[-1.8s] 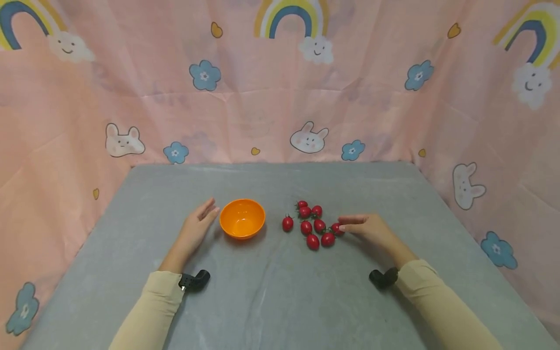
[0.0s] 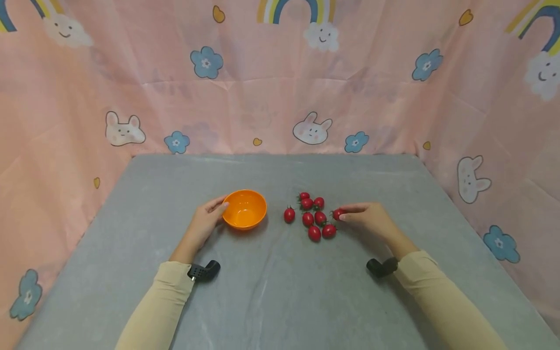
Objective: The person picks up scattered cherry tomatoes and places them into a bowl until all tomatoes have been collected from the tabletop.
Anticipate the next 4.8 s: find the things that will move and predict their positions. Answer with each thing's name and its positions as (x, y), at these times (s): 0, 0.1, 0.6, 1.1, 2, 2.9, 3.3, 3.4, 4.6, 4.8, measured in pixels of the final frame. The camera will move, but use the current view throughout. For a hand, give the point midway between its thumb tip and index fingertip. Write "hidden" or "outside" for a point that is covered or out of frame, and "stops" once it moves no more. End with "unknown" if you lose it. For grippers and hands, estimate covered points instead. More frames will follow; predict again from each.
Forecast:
red cherry tomato: (339, 215) (336, 213) (317, 203) (296, 198) (264, 195) (250, 193) (246, 195) (244, 196) (237, 212) (237, 213)
right hand: (346, 212) (344, 211) (324, 201) (304, 195) (272, 192) (258, 191) (253, 191) (252, 193) (244, 210) (244, 212)

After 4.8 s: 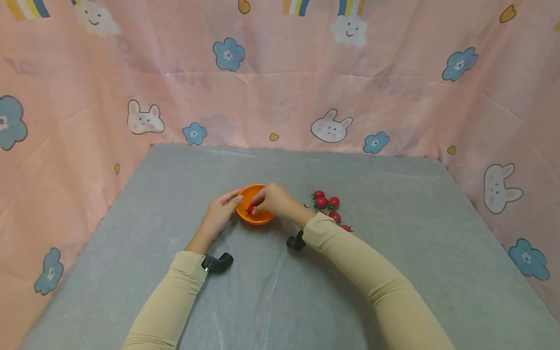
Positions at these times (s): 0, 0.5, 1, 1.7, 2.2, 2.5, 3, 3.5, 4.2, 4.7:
right hand: (259, 208) (258, 210) (259, 210) (259, 207) (268, 194) (274, 193) (286, 196) (304, 196) (324, 203) (339, 208)

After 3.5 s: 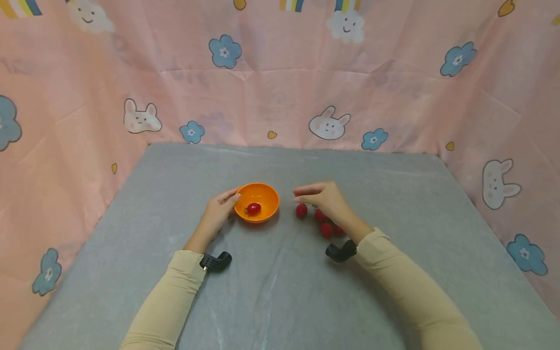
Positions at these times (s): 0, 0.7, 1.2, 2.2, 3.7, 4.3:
right hand: (301, 194) (322, 200) (337, 206) (350, 216) (346, 225) (347, 220)

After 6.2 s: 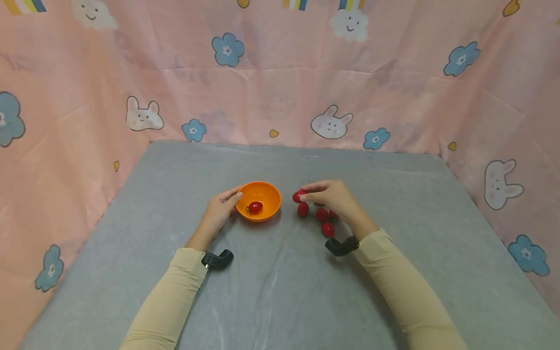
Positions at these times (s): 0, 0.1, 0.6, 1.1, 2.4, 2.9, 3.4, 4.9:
red cherry tomato: (299, 196) (297, 195) (283, 192) (273, 188) (254, 190) (251, 195) (248, 196) (253, 203)
right hand: (307, 192) (305, 192) (290, 188) (281, 185) (262, 187) (259, 193) (254, 194) (289, 189)

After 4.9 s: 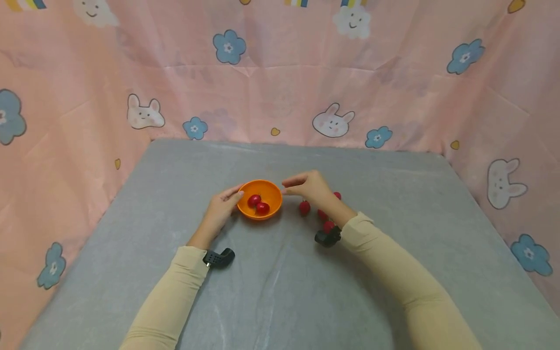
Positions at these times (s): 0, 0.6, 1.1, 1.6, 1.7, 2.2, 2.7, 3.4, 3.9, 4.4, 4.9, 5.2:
red cherry tomato: (337, 196) (337, 196) (337, 196) (337, 196) (337, 196) (337, 196) (337, 196) (335, 198) (335, 195) (329, 190) (313, 187) (301, 185)
right hand: (290, 187) (318, 180) (332, 181) (341, 185) (342, 186) (345, 189) (343, 191) (340, 194) (342, 191) (335, 186) (321, 182) (309, 181)

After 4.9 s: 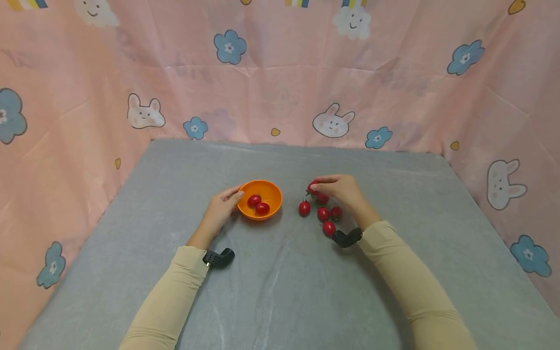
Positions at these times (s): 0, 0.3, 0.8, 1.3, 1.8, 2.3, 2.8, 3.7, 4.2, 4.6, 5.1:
red cherry tomato: (313, 188) (302, 186) (287, 184) (275, 185) (266, 188) (259, 192) (254, 197) (257, 198) stops
right hand: (321, 183) (309, 181) (293, 179) (281, 181) (272, 183) (265, 188) (260, 194) (260, 196) (286, 180) (307, 175) (324, 175)

